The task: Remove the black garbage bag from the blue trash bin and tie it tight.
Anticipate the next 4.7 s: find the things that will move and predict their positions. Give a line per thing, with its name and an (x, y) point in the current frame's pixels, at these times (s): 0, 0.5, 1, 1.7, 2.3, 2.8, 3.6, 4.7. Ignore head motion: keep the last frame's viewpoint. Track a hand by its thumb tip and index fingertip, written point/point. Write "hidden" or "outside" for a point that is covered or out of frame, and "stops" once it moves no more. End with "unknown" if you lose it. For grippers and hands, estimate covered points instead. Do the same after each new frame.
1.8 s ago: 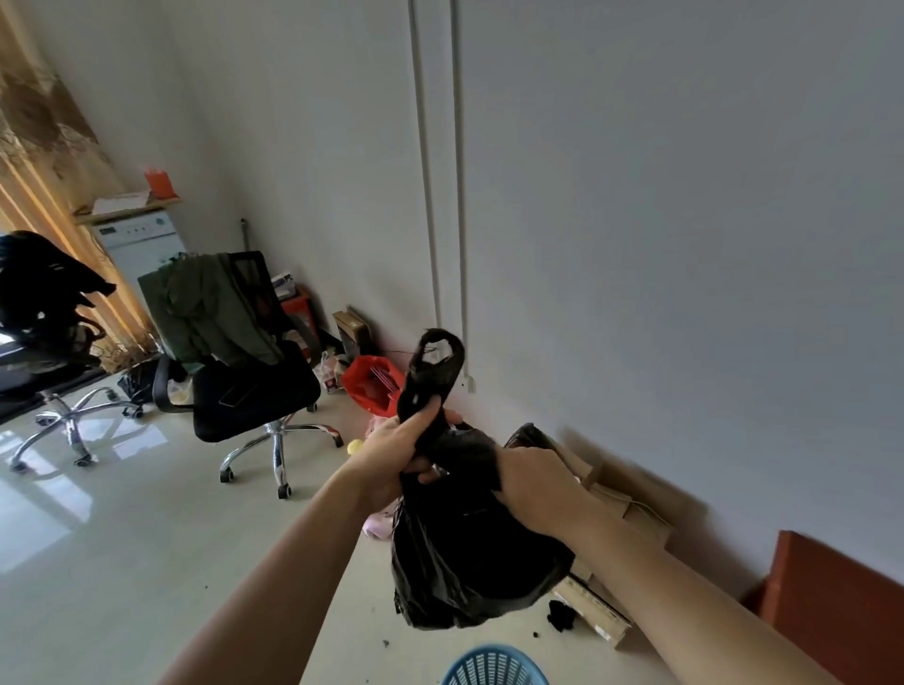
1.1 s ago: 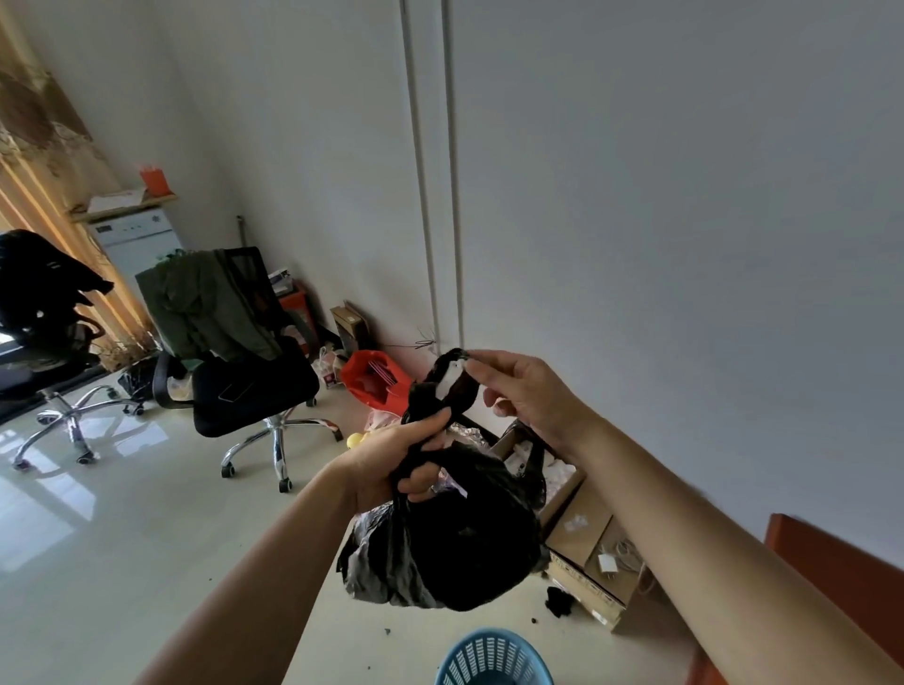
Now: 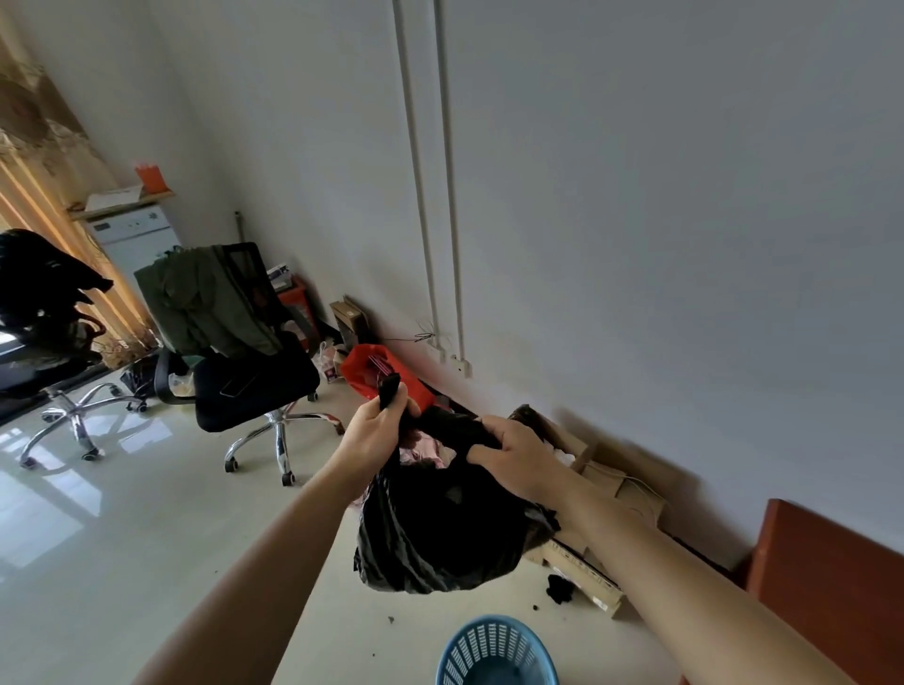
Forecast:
black garbage bag: (445, 516) (457, 519) (473, 457) (451, 474) (455, 466) (464, 488) (452, 547) (431, 480)
left hand: (400, 382)/(415, 418) (404, 377)/(407, 415) (303, 390)/(332, 416) (432, 385)/(409, 378) (412, 373)/(422, 397) (415, 415)/(429, 414) (428, 401)/(460, 424) (429, 426)/(392, 422)
right hand: (468, 452)/(465, 448) (485, 387)/(455, 425) (591, 397)/(577, 403) (478, 397)/(465, 421) (478, 377)/(469, 398) (470, 410)/(480, 428) (473, 352)/(446, 407) (487, 421)/(488, 433)

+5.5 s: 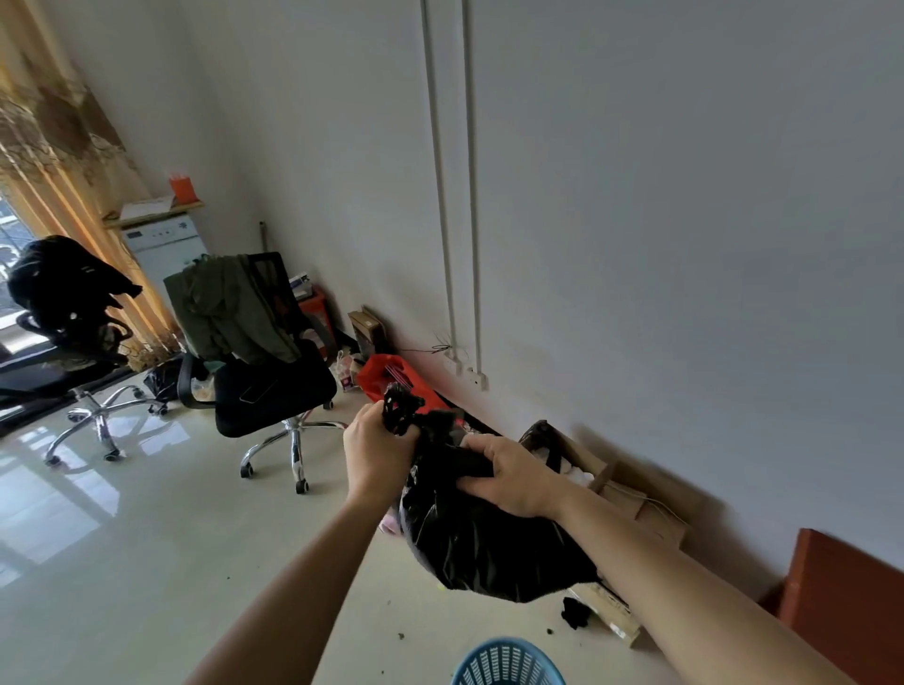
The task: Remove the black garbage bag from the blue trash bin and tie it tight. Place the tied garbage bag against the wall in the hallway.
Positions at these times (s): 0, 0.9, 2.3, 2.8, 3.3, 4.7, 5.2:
black garbage bag: (483, 530) (492, 527) (477, 502) (473, 518) (644, 634) hidden hidden
left hand: (413, 429)/(413, 427) (431, 445)/(427, 434) (379, 372)/(384, 407) (382, 401)/(394, 431) (582, 451)/(576, 488) unknown
right hand: (455, 483)/(453, 474) (472, 462)/(475, 440) (502, 410)/(508, 407) (503, 420)/(506, 426) (708, 609)/(702, 576) unknown

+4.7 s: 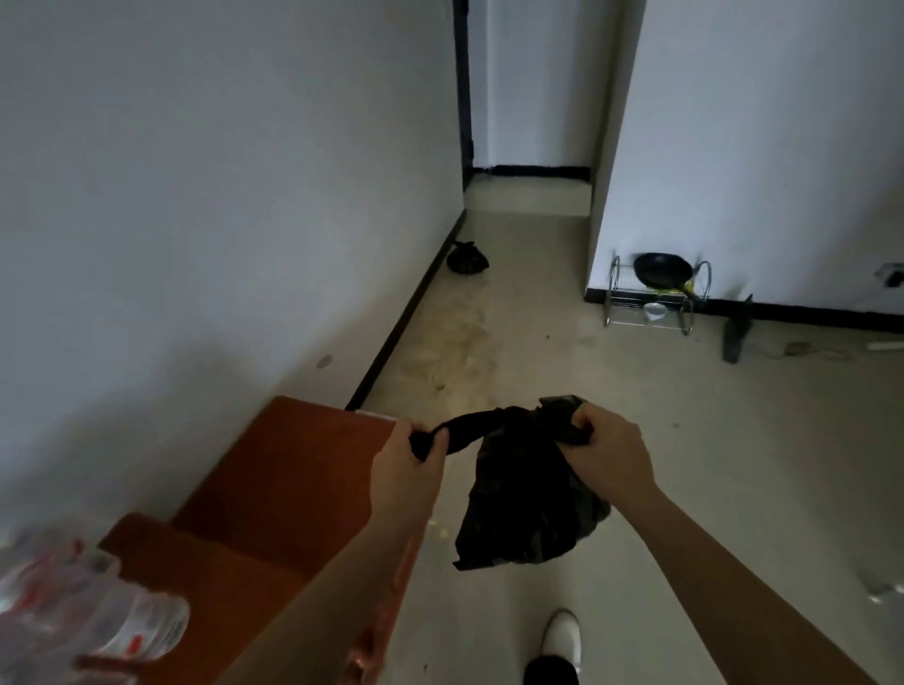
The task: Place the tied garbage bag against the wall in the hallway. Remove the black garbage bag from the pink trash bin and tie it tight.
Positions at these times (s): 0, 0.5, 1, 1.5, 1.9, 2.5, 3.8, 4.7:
black garbage bag: (525, 491) (520, 261) (504, 178) (503, 152) (480, 144) (484, 146) (466, 240) (484, 87)
left hand: (442, 429)/(433, 441) (474, 213)/(467, 220) (470, 136)/(467, 141) (475, 107)/(474, 108) (455, 106)/(454, 109) (467, 112)/(465, 112) (447, 213)/(448, 216) (497, 52)/(494, 41)
right hand: (558, 436)/(578, 442) (544, 220)/(552, 214) (521, 152)/(526, 145) (511, 130)/(515, 125) (488, 120)/(490, 115) (492, 130)/(494, 130) (470, 217)/(470, 222) (522, 60)/(532, 52)

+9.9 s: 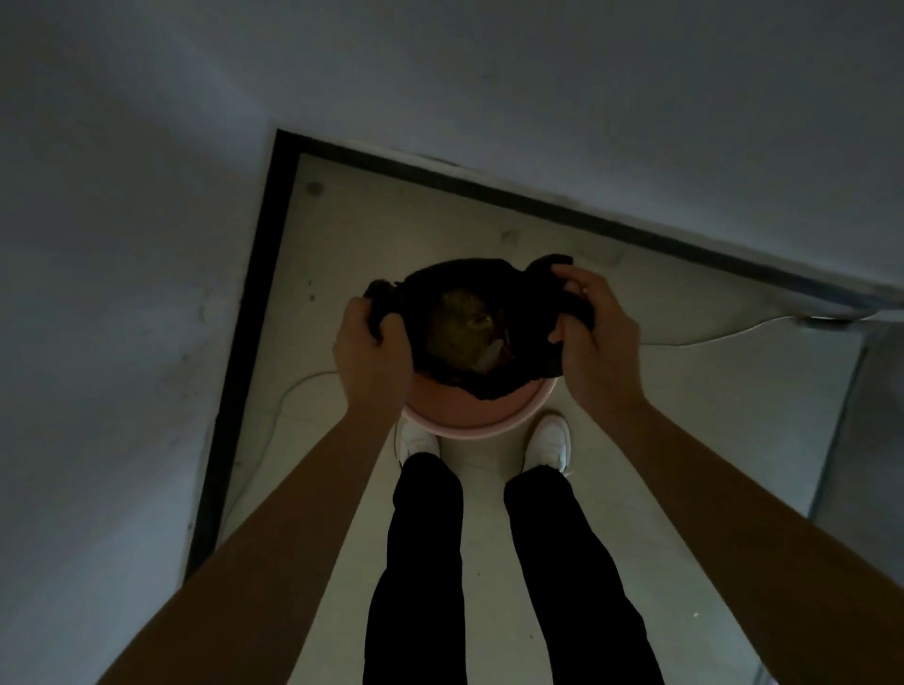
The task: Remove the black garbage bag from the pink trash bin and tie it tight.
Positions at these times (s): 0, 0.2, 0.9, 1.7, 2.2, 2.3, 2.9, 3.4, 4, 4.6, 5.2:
left hand: (386, 322)/(391, 328) (389, 328)/(377, 348) unknown
right hand: (569, 315)/(555, 271) (554, 298)/(549, 296) unknown

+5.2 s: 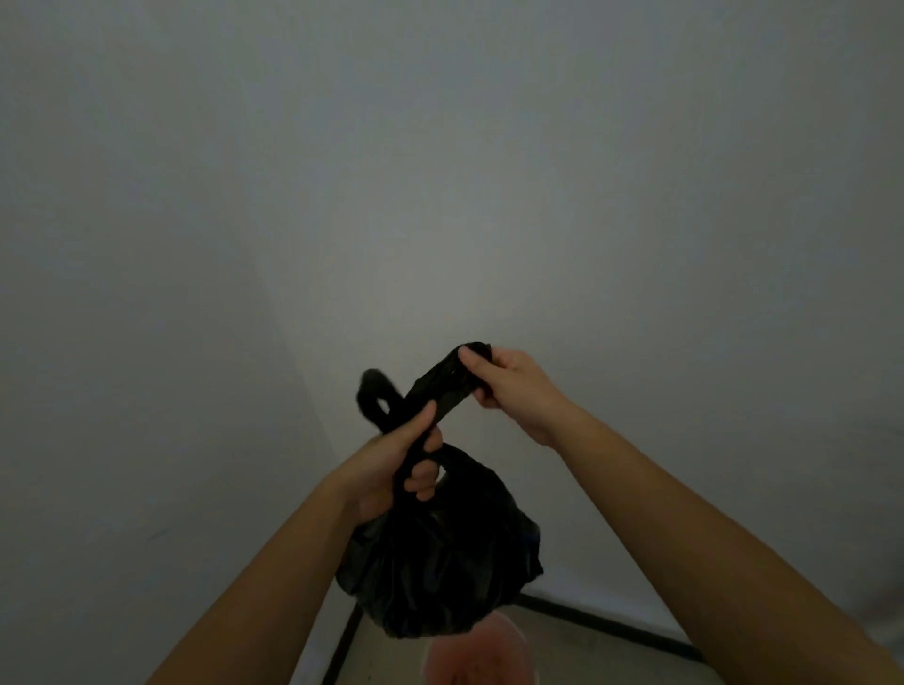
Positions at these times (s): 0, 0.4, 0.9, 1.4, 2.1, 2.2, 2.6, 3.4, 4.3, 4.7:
black garbage bag with food scraps: (445, 551) (425, 520) (410, 518) (461, 535) (447, 535) (468, 534) (465, 503) (481, 529) (462, 529) (471, 559)
left hand: (442, 406)/(435, 450) (373, 399)/(395, 386) (413, 379)/(409, 422) (344, 376)/(368, 405) (360, 377)/(382, 418) (328, 391)/(347, 421) (314, 396)/(367, 422) (420, 461)/(422, 467) (382, 428)/(393, 440) (435, 477)/(426, 431)
right hand: (460, 351)/(454, 370) (471, 442)/(455, 442) (444, 462)/(427, 405) (456, 467)/(452, 463) (491, 383)/(458, 390) (506, 391)/(499, 404) (537, 370)/(524, 396) (490, 399)/(488, 396) (500, 419)/(476, 436) (472, 476)/(482, 481)

